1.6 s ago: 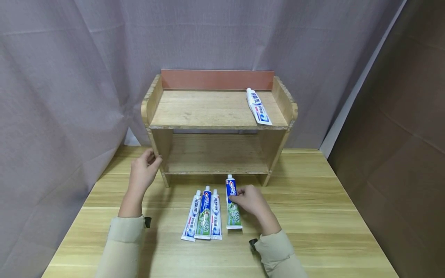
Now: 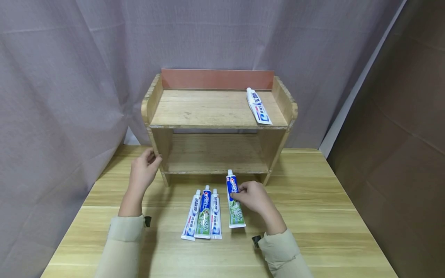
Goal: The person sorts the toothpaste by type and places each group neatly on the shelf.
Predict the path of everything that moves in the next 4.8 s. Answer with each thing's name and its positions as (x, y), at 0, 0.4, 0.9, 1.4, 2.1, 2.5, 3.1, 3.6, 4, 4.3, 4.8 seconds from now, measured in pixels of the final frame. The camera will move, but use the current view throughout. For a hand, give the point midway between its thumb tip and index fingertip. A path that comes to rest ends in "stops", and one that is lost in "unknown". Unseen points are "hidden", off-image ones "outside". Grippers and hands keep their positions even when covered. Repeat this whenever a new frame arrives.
blue and green toothpaste tube: (234, 200) (235, 194) (235, 188) (235, 184) (237, 178) (238, 174) (239, 166) (240, 161) (241, 159) (241, 158) (242, 155)
right hand: (241, 195) (242, 189) (242, 183) (242, 180) (243, 174) (245, 170) (247, 162) (248, 159) (248, 157) (249, 155) (250, 152)

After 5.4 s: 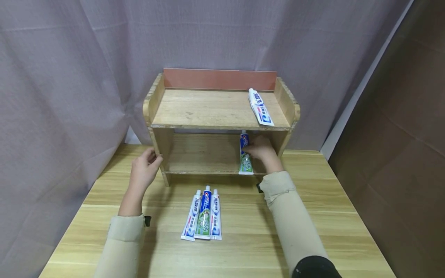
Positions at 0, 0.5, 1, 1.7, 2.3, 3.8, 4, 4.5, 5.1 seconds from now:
right hand: (253, 150) (253, 150) (253, 153) (252, 155) (252, 155) (255, 160) (255, 159) (256, 162) (258, 165)

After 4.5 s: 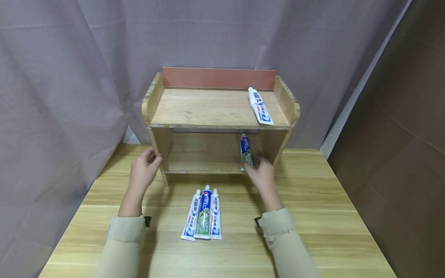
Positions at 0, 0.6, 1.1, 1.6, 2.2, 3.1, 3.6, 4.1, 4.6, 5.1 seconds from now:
right hand: (255, 161) (258, 164) (259, 165) (258, 167) (258, 171) (247, 182) (238, 187) (234, 191) (231, 192) (224, 200)

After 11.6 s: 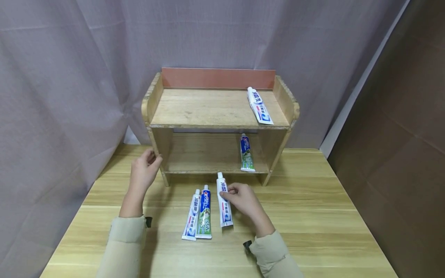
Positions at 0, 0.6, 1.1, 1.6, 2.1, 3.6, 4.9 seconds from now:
white toothpaste tube with blue lettering: (224, 201) (224, 197) (225, 193) (225, 190) (225, 188) (223, 182) (223, 174)
right hand: (230, 193) (230, 189) (232, 186) (231, 183) (231, 181) (229, 175) (229, 167)

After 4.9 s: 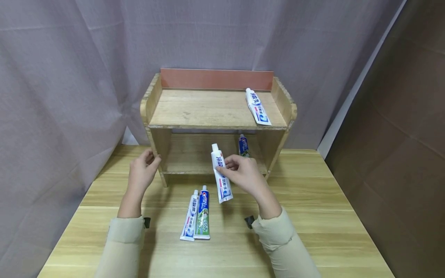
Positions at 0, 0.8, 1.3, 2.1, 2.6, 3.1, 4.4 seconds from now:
white toothpaste tube with blue lettering: (221, 175) (221, 170) (220, 165) (223, 157) (223, 146) (224, 135) (224, 99)
right hand: (227, 168) (228, 163) (227, 159) (229, 150) (230, 139) (231, 127) (232, 93)

